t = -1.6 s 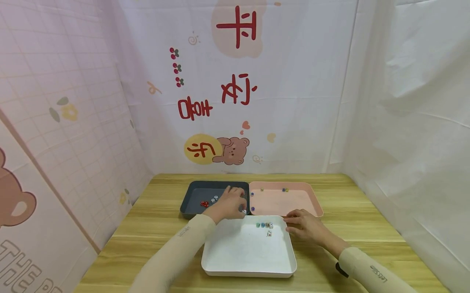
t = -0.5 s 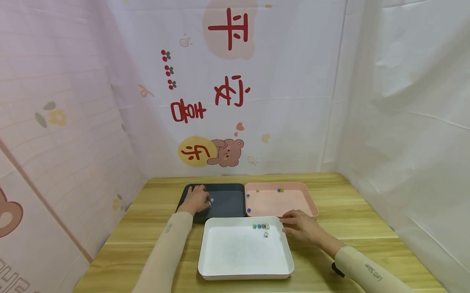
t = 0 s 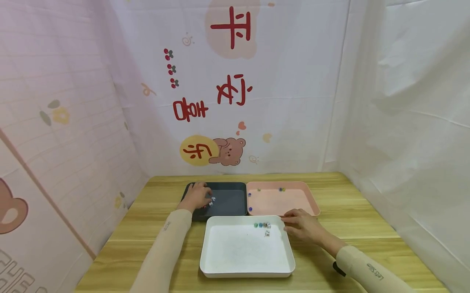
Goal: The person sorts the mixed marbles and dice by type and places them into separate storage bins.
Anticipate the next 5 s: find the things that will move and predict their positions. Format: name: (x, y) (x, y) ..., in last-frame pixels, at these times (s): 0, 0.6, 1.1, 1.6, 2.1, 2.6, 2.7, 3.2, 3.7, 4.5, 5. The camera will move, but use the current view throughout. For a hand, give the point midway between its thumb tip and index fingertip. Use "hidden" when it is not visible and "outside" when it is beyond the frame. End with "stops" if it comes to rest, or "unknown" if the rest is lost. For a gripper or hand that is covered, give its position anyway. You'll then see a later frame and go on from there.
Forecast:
white die: (267, 234) (267, 234) (267, 234) (267, 234) (267, 233) (267, 231) (266, 230) (256, 210) (235, 196) (216, 199) hidden
left hand: (212, 200) (233, 201) (257, 212) (268, 231) (269, 234) (268, 234) (268, 232) (258, 213) (236, 199) (216, 200) (217, 196)

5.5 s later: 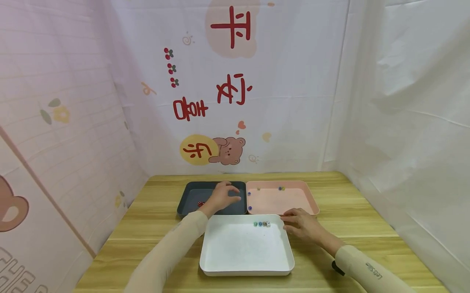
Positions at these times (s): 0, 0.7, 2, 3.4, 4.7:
white die: (268, 224) (268, 224) (268, 225) (225, 191) (211, 197)
left hand: (240, 198) (269, 222) (270, 228) (225, 194) (211, 199)

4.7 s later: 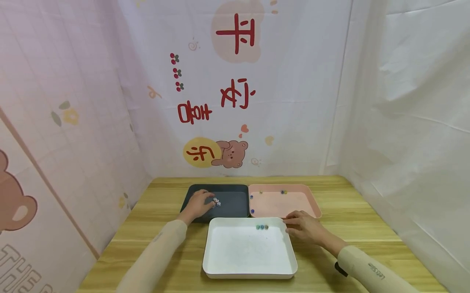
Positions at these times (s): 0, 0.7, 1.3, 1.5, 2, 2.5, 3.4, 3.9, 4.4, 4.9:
brownish glass marble: (267, 227) (267, 227) (267, 227) (267, 227) (267, 227) (266, 226) (280, 202) (282, 203) (253, 192) (253, 192)
left hand: (214, 201) (214, 216) (211, 229) stops
right hand: (286, 227) (286, 227) (275, 224) (273, 226) (268, 230) (269, 231) (282, 203) (284, 203) (282, 203) (272, 208)

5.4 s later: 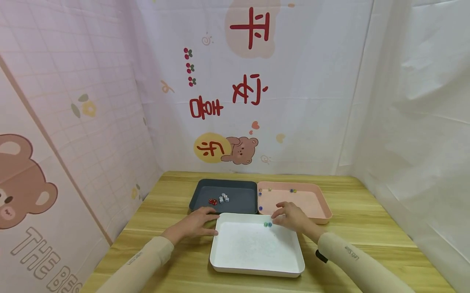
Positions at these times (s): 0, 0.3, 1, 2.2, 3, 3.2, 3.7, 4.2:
blue glass marble: (269, 225) (269, 225) (271, 224) (287, 205) (294, 211) (294, 211) hidden hidden
right hand: (274, 222) (273, 228) (273, 229) (288, 207) (295, 203) (295, 203) (287, 204) (273, 218)

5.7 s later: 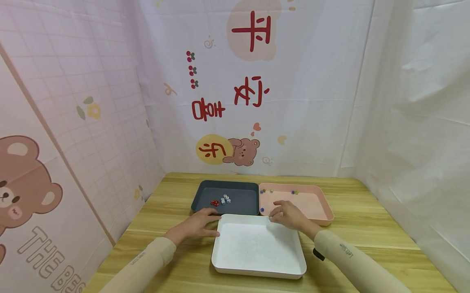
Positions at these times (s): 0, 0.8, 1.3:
green glass marble: (270, 217) (285, 203) (290, 201)
right hand: (271, 220) (286, 205) (290, 202)

